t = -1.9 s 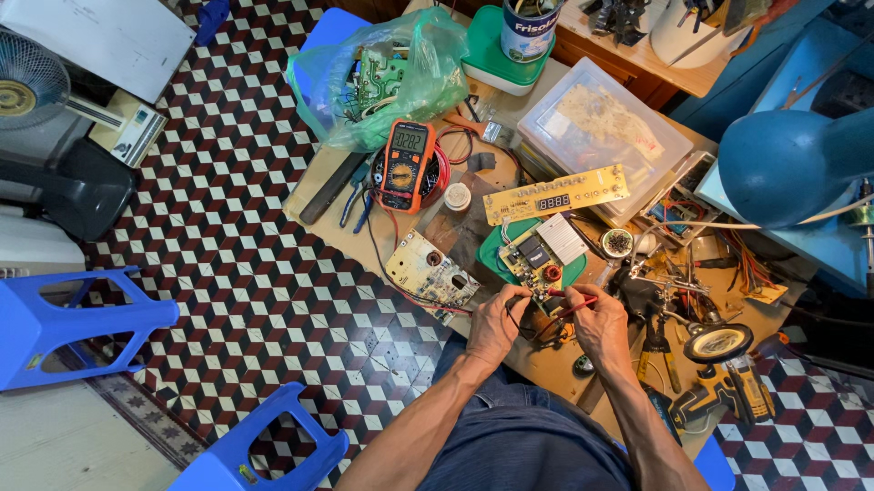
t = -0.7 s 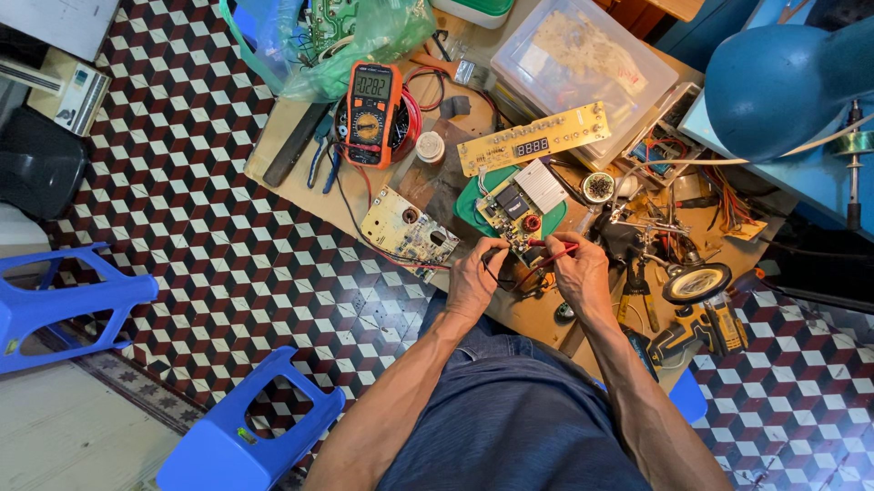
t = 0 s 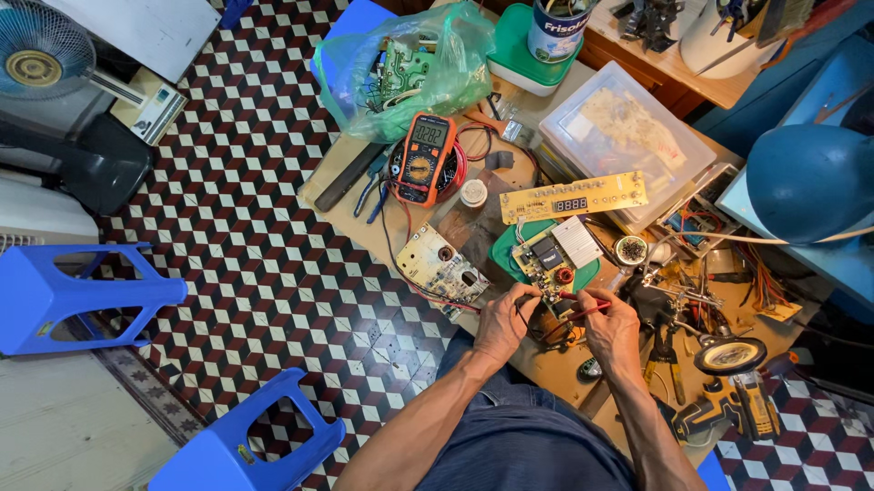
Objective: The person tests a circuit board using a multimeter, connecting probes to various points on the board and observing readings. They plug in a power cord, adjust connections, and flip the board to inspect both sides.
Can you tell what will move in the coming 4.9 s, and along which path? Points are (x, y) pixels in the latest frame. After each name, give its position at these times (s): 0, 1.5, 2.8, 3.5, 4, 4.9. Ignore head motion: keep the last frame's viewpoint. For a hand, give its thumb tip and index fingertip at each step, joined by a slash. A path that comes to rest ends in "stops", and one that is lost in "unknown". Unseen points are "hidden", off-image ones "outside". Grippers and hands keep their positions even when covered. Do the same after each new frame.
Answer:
red multimeter probe: (584, 299) (483, 311) (474, 258) (484, 253) (491, 248) (491, 248)
black multimeter probe: (526, 299) (466, 306) (477, 245) (487, 241) (501, 241) (500, 241)
thin metal tweezers: hidden hidden (558, 349) (573, 343) stops
left hand: (534, 299)/(533, 292) (477, 286)/(492, 292) (499, 246)/(497, 243) (504, 250)/(503, 239) (511, 247)/(513, 237) (509, 245)/(510, 241)
right hand: (582, 292)/(578, 294) (523, 347)/(521, 326) (548, 343)/(558, 343) (568, 353)/(569, 356) (576, 353)/(577, 357) (567, 354)/(571, 356)

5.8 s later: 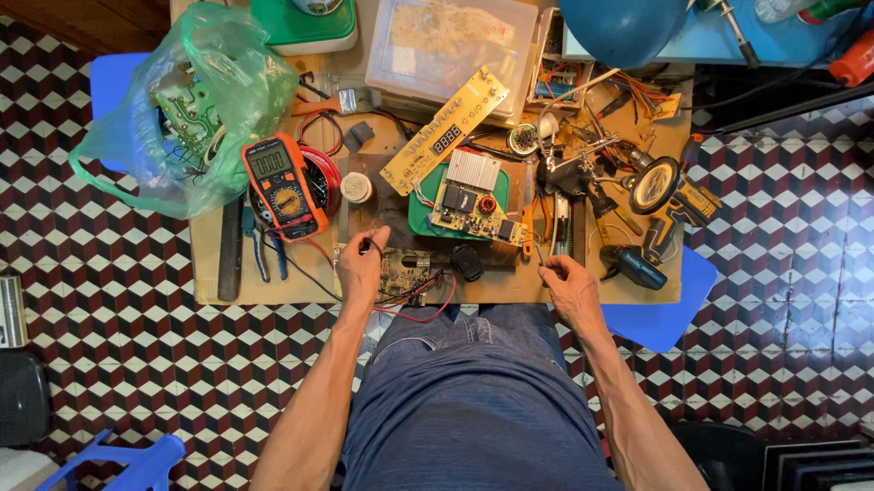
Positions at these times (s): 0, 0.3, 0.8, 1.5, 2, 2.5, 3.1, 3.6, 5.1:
circuit board with heatsink and coil: (471, 198) (471, 198) (487, 199) (500, 207) (498, 206) (497, 200) (501, 191) (490, 202) (472, 222)
long yellow display board: (445, 131) (445, 131) (445, 131) (445, 131) (445, 131) (450, 132) (459, 130) (463, 123) (466, 122)
thin metal tweezers: (541, 255) (543, 255) (552, 256) (552, 254) (552, 252) (553, 245) (562, 248) (556, 252) (546, 254)
left hand: (385, 234)/(381, 237) (358, 248)/(347, 229) (486, 175)/(466, 159) (520, 169)/(478, 143) (509, 166)/(466, 136) (510, 159)/(465, 124) (515, 178)/(455, 123) (502, 224)/(447, 169) (469, 258)/(425, 220)
right hand: (544, 269)/(546, 267) (543, 269)/(546, 268) (553, 267)/(555, 266) (554, 260)/(554, 264) (554, 260)/(553, 263) (556, 254)/(554, 256) (560, 258)/(557, 259) (554, 261)/(551, 262) (548, 264)/(547, 265)

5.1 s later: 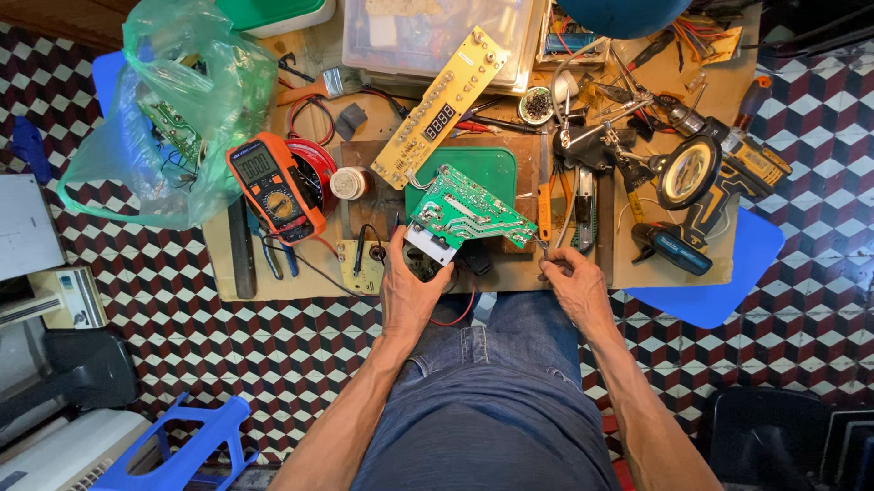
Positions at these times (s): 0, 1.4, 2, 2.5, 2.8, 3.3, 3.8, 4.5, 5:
circuit board with heatsink and coil: (462, 215) (463, 216) (463, 215) (464, 215) (463, 215) (463, 217) (462, 211) (484, 191) (497, 203)
left hand: (450, 266)/(401, 226) (451, 267)/(402, 228) (452, 268)/(403, 228) (453, 268)/(404, 230) (452, 269)/(404, 231) (454, 270)/(403, 231) (457, 257)/(400, 214) (495, 157)/(449, 132) (507, 148)/(477, 128)
right hand: (544, 263)/(545, 261) (545, 264)/(544, 261) (546, 265)/(546, 262) (546, 264)/(547, 261) (546, 264)/(546, 262) (545, 261)/(545, 260) (550, 259)/(552, 255) (554, 254)/(554, 245) (551, 265)/(550, 253)

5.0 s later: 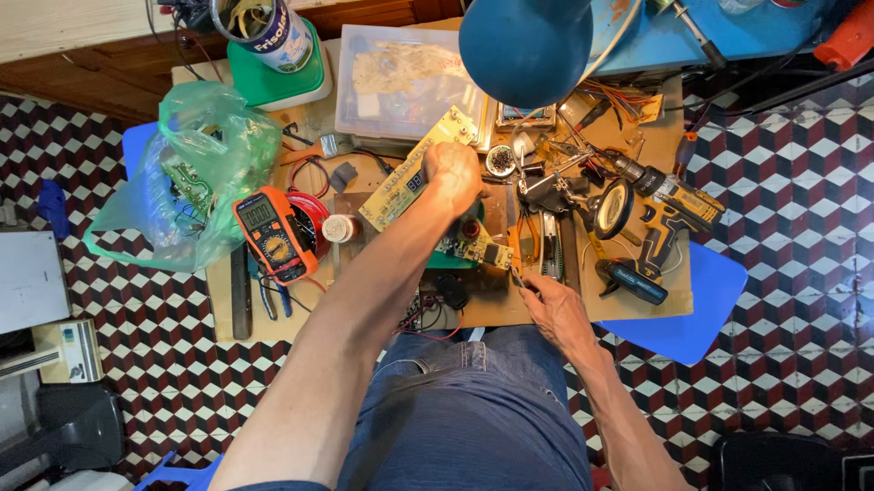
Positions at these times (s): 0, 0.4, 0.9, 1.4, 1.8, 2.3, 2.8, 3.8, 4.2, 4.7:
red multimeter probe: hidden hidden (374, 284) (356, 306) (358, 298) (324, 297) (357, 342) (434, 371) (546, 285) (523, 252)
black multimeter probe: (354, 290) (354, 290) (354, 290) (354, 290) (354, 290) (329, 310) (343, 310) (383, 309) (400, 290) (439, 295)
circuit board with heatsink and coil: (475, 237) (461, 219) stops
thin metal tweezers: (519, 277) (536, 284) (533, 276) stops
left hand: (483, 189)/(456, 172) (415, 161)/(393, 180) (380, 312)/(368, 313) (353, 322)/(358, 326) (355, 317)/(363, 314) (324, 316)/(342, 310) (356, 360)/(356, 345) (363, 321)/(359, 303) (354, 327)/(363, 311) (422, 307)/(429, 293)
right hand: (525, 291)/(524, 281) (534, 289)/(536, 277) (450, 324)/(447, 307) (367, 332)/(368, 322) (358, 341)/(361, 331) (367, 340)/(370, 333) (390, 349)/(363, 326) (433, 361)/(401, 345) (529, 289)/(527, 273) (515, 255)/(512, 244)

